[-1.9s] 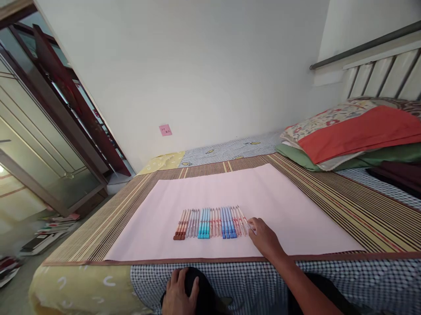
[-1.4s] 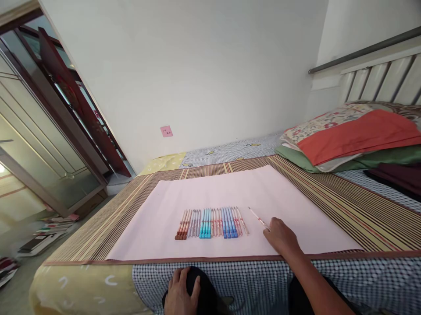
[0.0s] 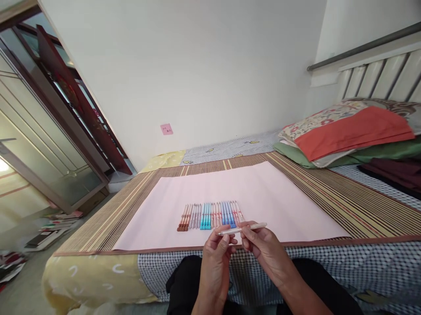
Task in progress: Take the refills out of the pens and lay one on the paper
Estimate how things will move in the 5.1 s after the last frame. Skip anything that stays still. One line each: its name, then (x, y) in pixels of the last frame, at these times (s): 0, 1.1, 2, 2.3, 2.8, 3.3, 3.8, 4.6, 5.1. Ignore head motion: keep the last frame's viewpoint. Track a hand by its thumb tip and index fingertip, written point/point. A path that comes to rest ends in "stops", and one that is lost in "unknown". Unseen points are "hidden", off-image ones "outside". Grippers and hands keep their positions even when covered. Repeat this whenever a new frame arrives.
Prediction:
white pen barrel with pink print: (249, 227) (252, 230) (251, 229) (254, 207) (241, 182) (242, 190) (242, 192) (242, 192) (245, 190)
thin white pen refill: hidden hidden hidden hidden (228, 183) (229, 189) stops
left hand: (229, 233)/(228, 227) (230, 233)/(230, 229) (228, 225)/(229, 235) (229, 200)/(234, 209) (222, 179)/(225, 186) (222, 185)/(225, 192) (223, 186)/(225, 195) (224, 187)/(225, 194) (221, 189)/(222, 195)
right hand: (244, 228)/(239, 228) (245, 230)/(241, 231) (241, 229)/(238, 229) (245, 205)/(243, 207) (233, 179)/(233, 181) (234, 186)/(234, 188) (234, 189)/(234, 190) (234, 190)/(234, 191) (240, 186)/(238, 189)

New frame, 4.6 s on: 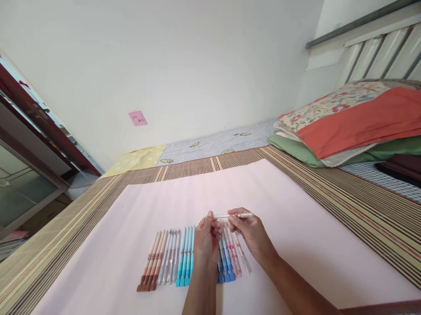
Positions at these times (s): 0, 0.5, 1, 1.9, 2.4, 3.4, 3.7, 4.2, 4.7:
white pen barrel with pink print: (241, 215) (245, 212) (226, 230) (219, 237) (223, 247) (232, 253) (231, 252) (229, 248) (229, 254)
thin white pen refill: (222, 217) (220, 214) (215, 210) (209, 207) (217, 211) (230, 206) (231, 205) (233, 205) (224, 216)
translucent pen grip section: hidden hidden hidden hidden (203, 217) (225, 216) (226, 217) (223, 216) (223, 221)
left hand: (214, 211)/(215, 219) (208, 210)/(210, 219) (204, 212)/(207, 215) (200, 208)/(205, 216) (205, 209)/(207, 220) (221, 216)/(222, 214) (223, 217)/(222, 214) (221, 219)/(219, 211) (221, 218)/(221, 217)
right hand: (229, 215)/(229, 213) (238, 209)/(234, 211) (216, 230)/(219, 229) (212, 238)/(220, 240) (230, 214)/(228, 213) (235, 215)/(234, 210) (234, 214)/(235, 214) (236, 215)/(238, 214) (235, 221)/(232, 220)

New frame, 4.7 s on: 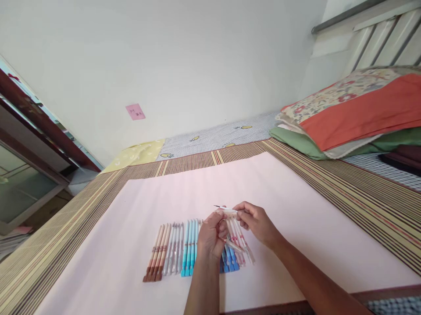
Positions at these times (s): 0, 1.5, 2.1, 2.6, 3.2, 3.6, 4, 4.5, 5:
white pen barrel with pink print: (233, 245) (228, 245) (199, 236) (199, 235) (202, 236) stops
thin white pen refill: (226, 209) (222, 213) (190, 207) (189, 207) (193, 207) (193, 207) (195, 209) (214, 183) (214, 183)
translucent pen grip section: (226, 214) (220, 205) (214, 186) (211, 182) stops
left hand: (224, 211)/(224, 210) (221, 209)/(221, 216) (186, 208)/(186, 209) (185, 208)/(186, 208) (189, 207)/(190, 208) (190, 207)/(190, 208) stops
right hand: (238, 213)/(234, 213) (232, 205)/(230, 208) (221, 184)/(219, 184) (221, 181)/(218, 183) (222, 180)/(218, 180) (216, 181)/(213, 180) (209, 206)/(207, 210) (226, 184)/(224, 187) (223, 182)/(223, 184)

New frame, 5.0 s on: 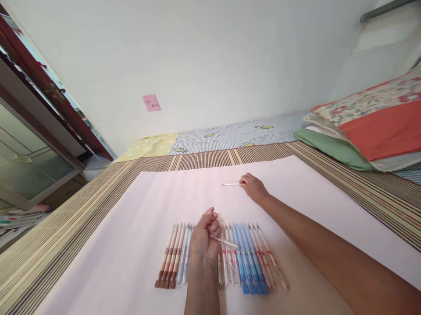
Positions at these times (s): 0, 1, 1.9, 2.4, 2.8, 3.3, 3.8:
white pen barrel with pink print: (225, 242) (228, 242) (231, 211) (239, 185) (239, 185) stops
left hand: (212, 209)/(212, 211) (213, 211)/(214, 210) (189, 209)/(199, 204) (198, 211)/(204, 208) (204, 211)/(208, 209) (207, 212)/(209, 209) (208, 213)/(210, 209)
right hand: (241, 183)/(241, 186) (248, 181)/(244, 181) (234, 210)/(234, 211) (244, 186)/(240, 185) stops

